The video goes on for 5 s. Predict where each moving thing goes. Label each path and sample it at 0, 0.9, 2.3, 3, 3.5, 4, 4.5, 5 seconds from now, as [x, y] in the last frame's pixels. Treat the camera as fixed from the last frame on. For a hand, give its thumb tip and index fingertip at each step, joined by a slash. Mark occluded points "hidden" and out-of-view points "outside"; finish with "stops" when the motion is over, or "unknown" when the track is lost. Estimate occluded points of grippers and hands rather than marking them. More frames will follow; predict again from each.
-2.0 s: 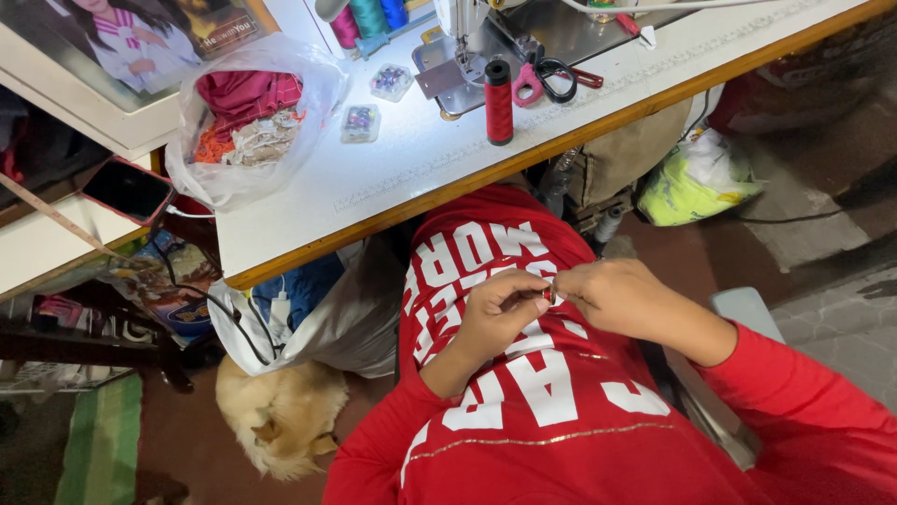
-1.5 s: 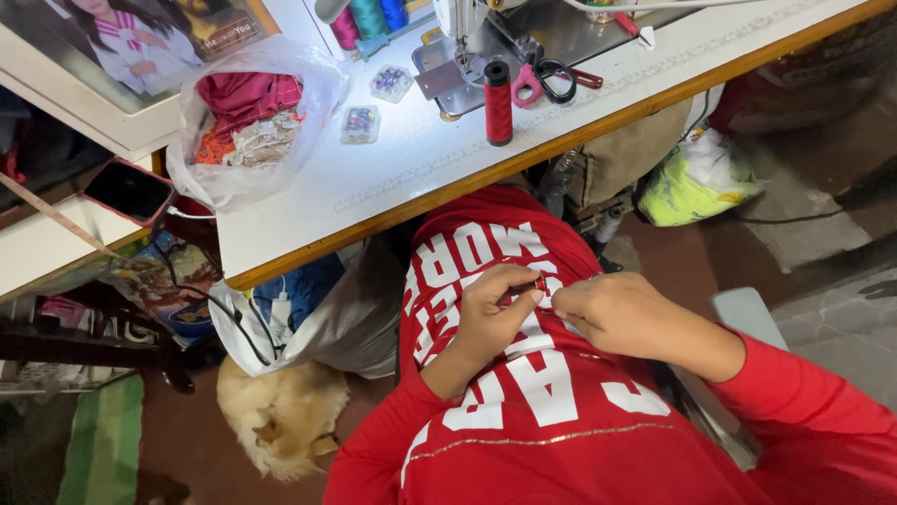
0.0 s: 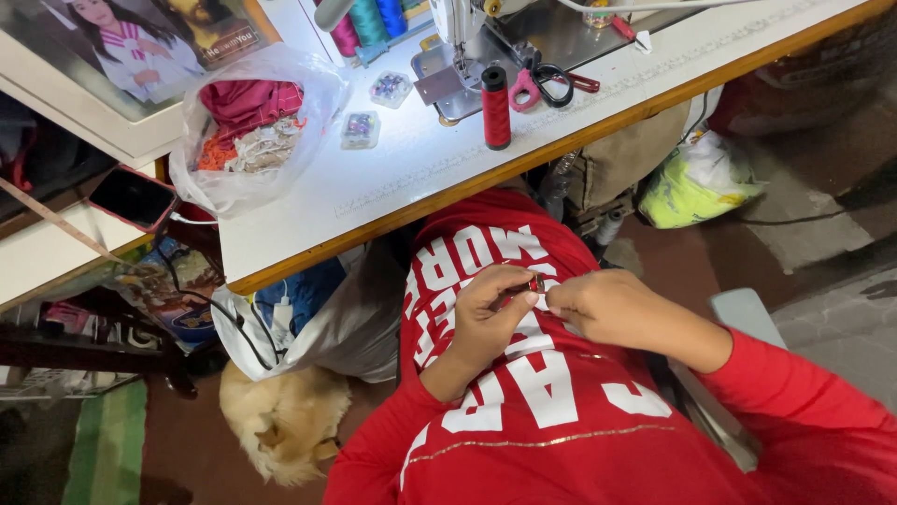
small metal bobbin with red thread: [537, 283] [536, 284] [556, 308] [557, 310] [556, 310] [556, 310] [556, 310] [543, 287]
left hand: [535, 292]/[532, 275] [535, 292]/[532, 276] [557, 315]/[558, 297] [560, 318]/[560, 302] [559, 318]/[557, 302] [559, 317]/[557, 303] [558, 317]/[556, 302] [543, 297]/[539, 282]
right hand: [555, 310]/[552, 316] [561, 313]/[562, 320] [572, 291]/[570, 297] [565, 299]/[563, 305] [567, 300]/[558, 303] [564, 299]/[563, 307] [564, 299]/[565, 305] [564, 311]/[564, 316]

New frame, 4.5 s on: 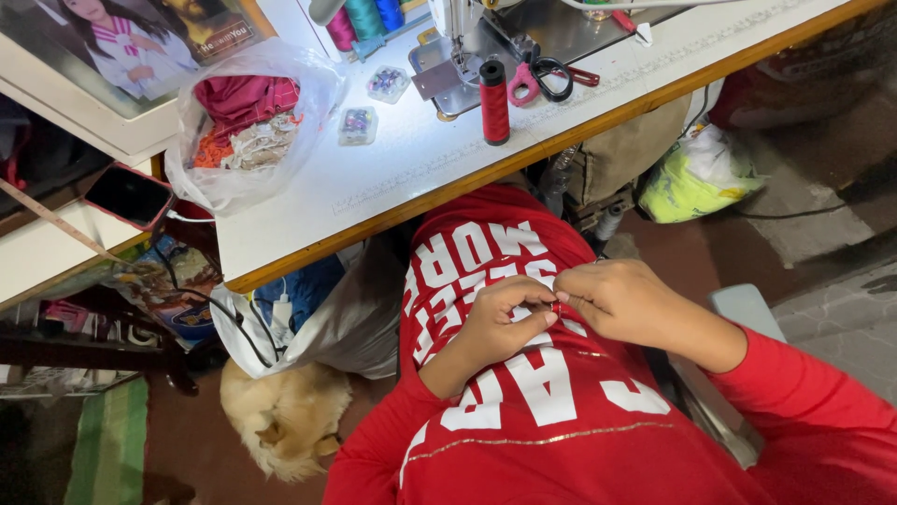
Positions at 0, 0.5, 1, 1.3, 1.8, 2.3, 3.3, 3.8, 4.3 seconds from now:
small metal bobbin with red thread: [555, 307] [542, 284] [541, 285] [554, 299] [552, 298] [556, 300] [557, 299] [537, 279] [539, 279]
left hand: [557, 315]/[555, 299] [542, 294]/[538, 279] [540, 295]/[534, 277] [554, 308]/[552, 289] [553, 306]/[553, 288] [552, 303]/[560, 284] [554, 307]/[561, 292] [538, 288]/[536, 272] [539, 286]/[539, 272]

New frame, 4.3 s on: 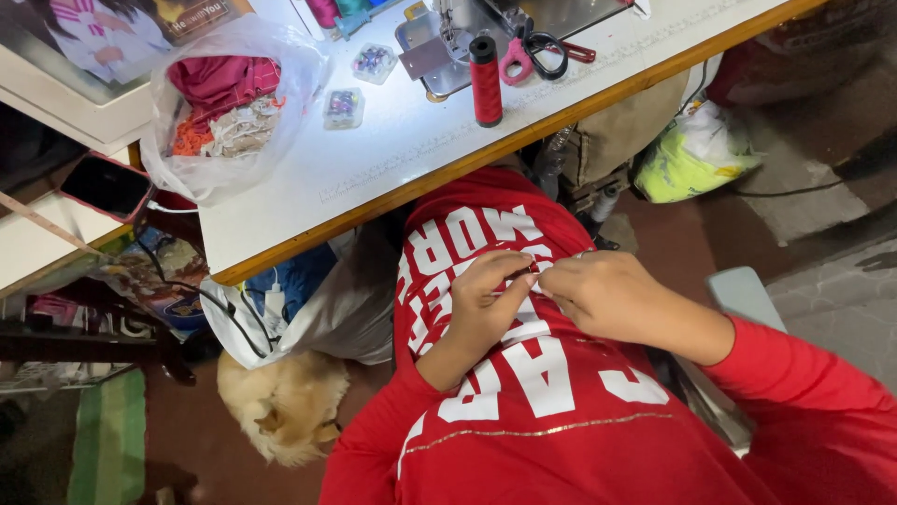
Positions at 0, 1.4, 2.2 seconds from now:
small metal bobbin with red thread: [533, 267] [526, 259] [498, 239]
left hand: [533, 274]/[532, 259] [529, 266]/[528, 251] [498, 244]/[495, 229]
right hand: [557, 293]/[558, 298] [551, 248]/[557, 252] [529, 238]/[526, 238]

